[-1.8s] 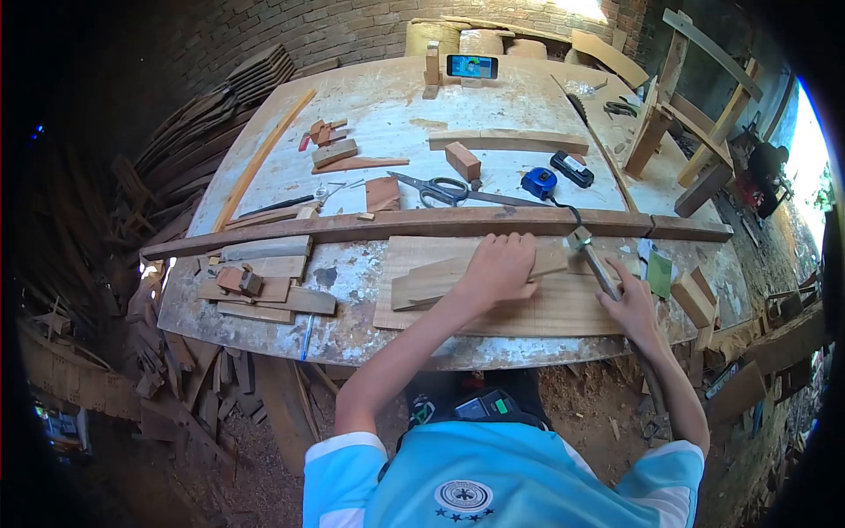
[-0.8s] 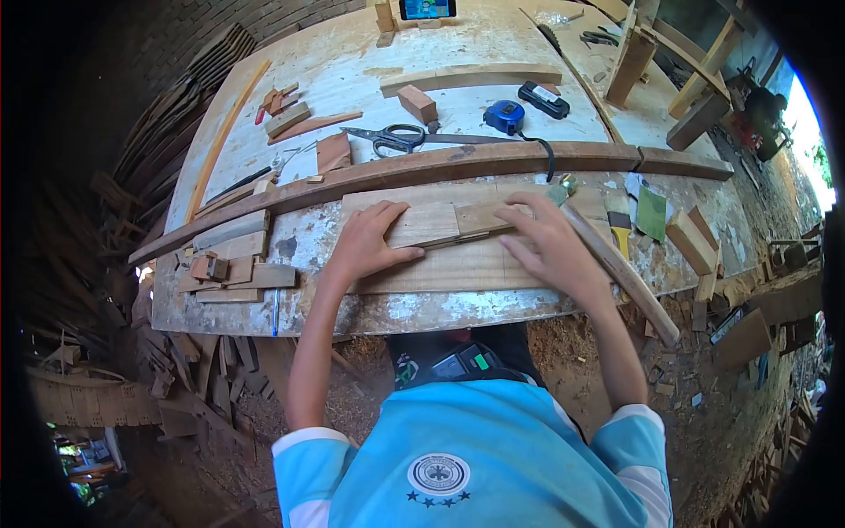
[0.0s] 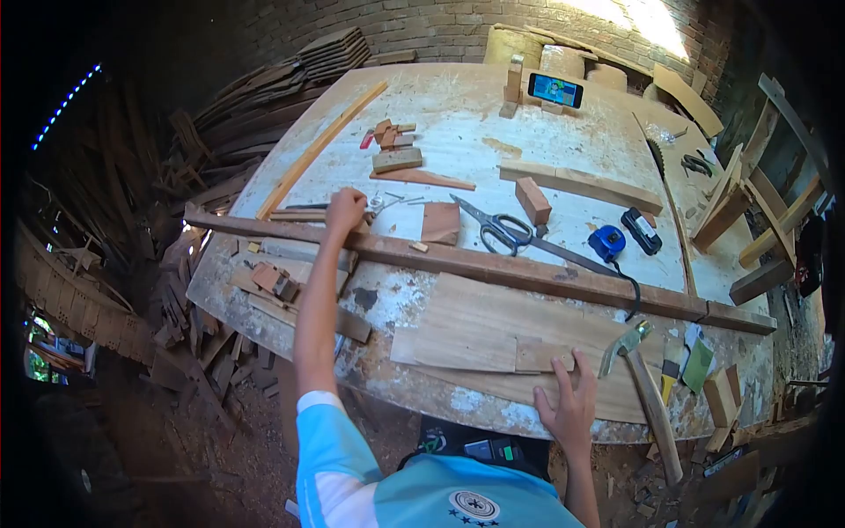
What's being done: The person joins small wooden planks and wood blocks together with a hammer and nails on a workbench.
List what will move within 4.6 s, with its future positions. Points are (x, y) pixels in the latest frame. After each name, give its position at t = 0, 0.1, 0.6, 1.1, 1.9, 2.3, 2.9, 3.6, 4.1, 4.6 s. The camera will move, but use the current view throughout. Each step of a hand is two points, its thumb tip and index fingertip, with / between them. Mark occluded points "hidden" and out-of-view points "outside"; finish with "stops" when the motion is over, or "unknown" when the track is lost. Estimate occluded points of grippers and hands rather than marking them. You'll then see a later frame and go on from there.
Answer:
claw hammer with wooden handle: (648, 389) (648, 389) (648, 389) (648, 389) (648, 389) (647, 394) (603, 412) (581, 396) (578, 409) (585, 397)
small metal nail: hidden hidden hidden (496, 335) (520, 349) (524, 354) (517, 352) stops
left hand: (364, 199)/(361, 197) (369, 198)/(364, 198) (363, 199)/(360, 192) (491, 338)/(492, 327) (513, 351)/(515, 341) (516, 355)/(518, 351) (514, 353)/(500, 340) stops
right hand: (542, 391)/(556, 362) (542, 390)/(556, 361) (543, 391)/(558, 362) (543, 393)/(559, 364) (552, 397)/(569, 371) (629, 371)/(648, 358) (585, 385)/(585, 376) (552, 378)/(564, 357) (548, 380)/(559, 360) (554, 368)/(564, 347)

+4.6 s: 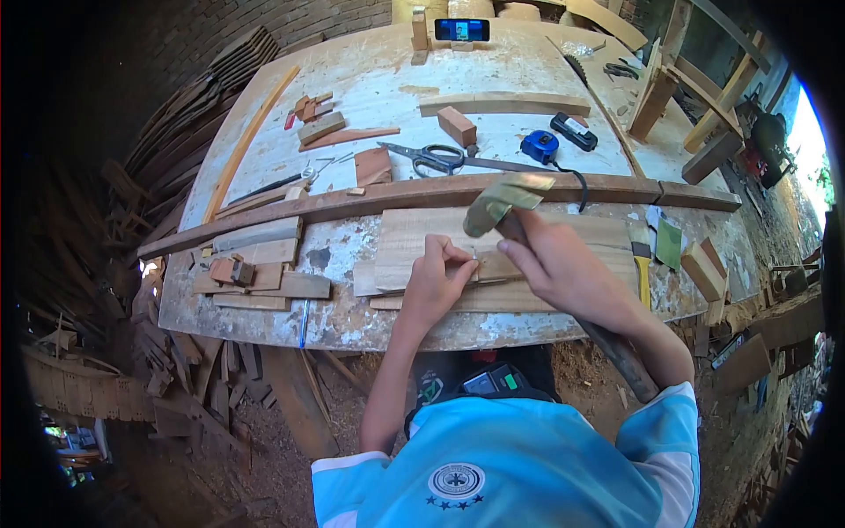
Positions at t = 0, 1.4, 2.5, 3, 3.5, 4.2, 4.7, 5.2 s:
claw hammer with wooden handle: (554, 275) (622, 290) (624, 276) stops
small flat wood block: (495, 267) (495, 267) (531, 237) (504, 231) (513, 233) stops
stack of thin wooden planks: (407, 275) (407, 275) (407, 275) (407, 275) (432, 273) (433, 259) (431, 257) (433, 249)
small metal nail: (475, 260) (477, 258) (463, 245) (433, 225) (382, 258) (375, 263) (369, 259) (365, 266)
left hand: (473, 263)/(450, 251) (481, 265)/(478, 255) (463, 246)/(463, 246) (428, 227)/(437, 217) (368, 251)/(359, 231) (367, 261)/(363, 253) (359, 260)/(362, 250) (357, 264)/(357, 256)
right hand: (507, 243)/(512, 223) (579, 260)/(584, 235) (536, 256)/(539, 223) (505, 244)/(495, 220) (473, 294)/(465, 256) (480, 261)/(481, 239) (482, 270)/(475, 236) (491, 272)/(487, 243)

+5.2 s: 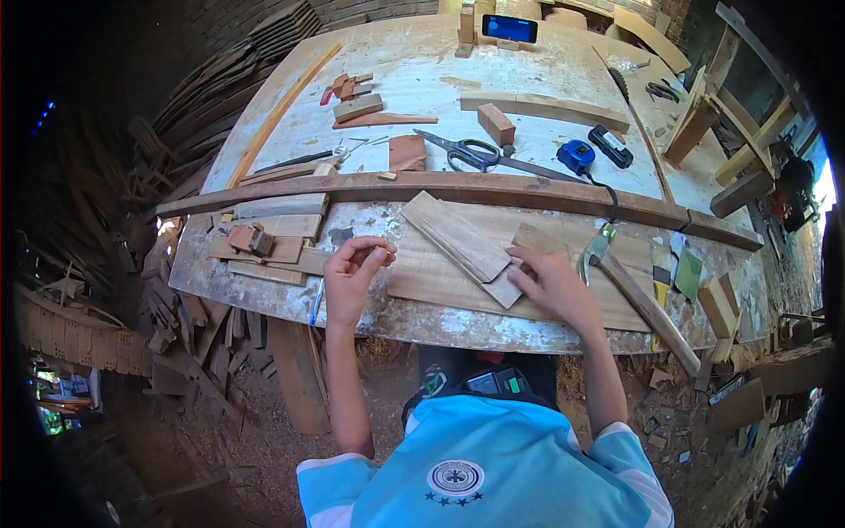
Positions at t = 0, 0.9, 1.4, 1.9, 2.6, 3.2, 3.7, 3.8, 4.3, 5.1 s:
small flat wood block: (539, 240) (571, 212) (570, 214) (473, 236) (506, 202) (470, 242) (464, 246) (460, 243) (450, 240) (451, 246)
stack of thin wooden planks: (461, 246) (469, 273) (469, 250) (452, 250) (460, 265) (479, 255) stops
small metal nail: (389, 252) hidden hidden hidden hidden hidden (436, 229) (461, 231) (460, 228) (461, 244)
left hand: (381, 250)/(382, 241) (436, 228)/(425, 237) (442, 195)/(432, 208) (443, 197)/(436, 205) (399, 213)/(403, 209) (367, 220)/(378, 210) (431, 230)/(434, 219) (458, 233)/(460, 223) (456, 231)/(459, 225) (457, 248)/(456, 240)
right hand: (514, 276)/(513, 246) (593, 209)/(573, 203) (575, 223)/(575, 204) (491, 243)/(486, 224) (510, 219)/(517, 205) (489, 250)/(500, 227) (490, 263)/(498, 210) (481, 261)/(494, 205) (597, 279)/(620, 248) (604, 268)/(610, 258)

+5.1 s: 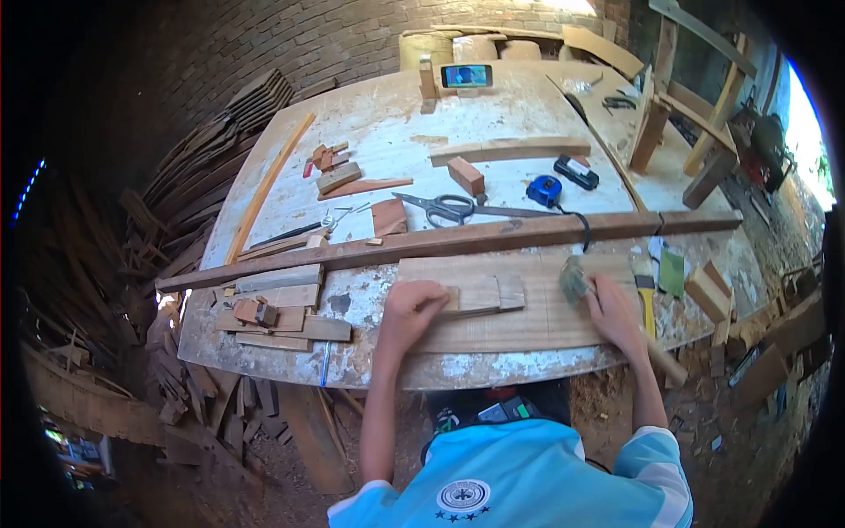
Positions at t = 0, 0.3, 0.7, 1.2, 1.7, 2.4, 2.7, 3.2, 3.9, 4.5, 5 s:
claw hammer with wooden handle: (618, 321) (559, 327) (515, 331) (525, 333) (518, 335) (546, 313) (582, 323) (588, 331) stops
small flat wood block: (438, 298) (441, 299) (439, 296) (438, 301) (433, 302) (438, 303) (434, 297) (419, 281) (421, 292) (436, 296) (437, 290)
left hand: (444, 299)/(443, 292) (449, 300)/(444, 272) (450, 302)/(441, 269) (451, 320)/(440, 284) (453, 316)/(440, 289) (452, 315)/(435, 290) (448, 305)/(431, 281) (420, 281)/(422, 270) (433, 292)/(423, 280) (440, 308)/(435, 284) (442, 301)/(437, 278)
right hand: (583, 290)/(588, 279) (522, 304)/(523, 276) (472, 308)/(475, 287) (479, 303)/(480, 281) (470, 311)/(474, 290) (508, 282)/(513, 266) (567, 286)/(566, 291) (577, 278)/(573, 286) stops

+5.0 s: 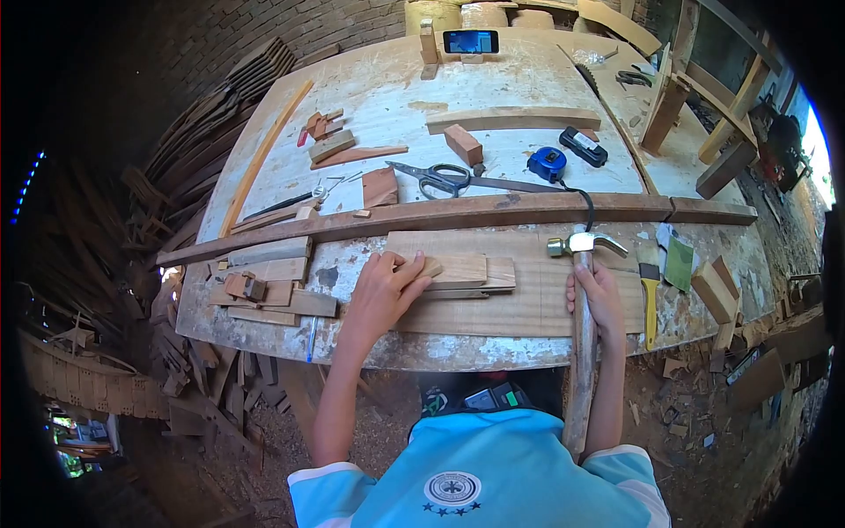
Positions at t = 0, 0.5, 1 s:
left hand: (426, 281)/(422, 256) (406, 278)/(408, 260) (414, 266)/(421, 252)

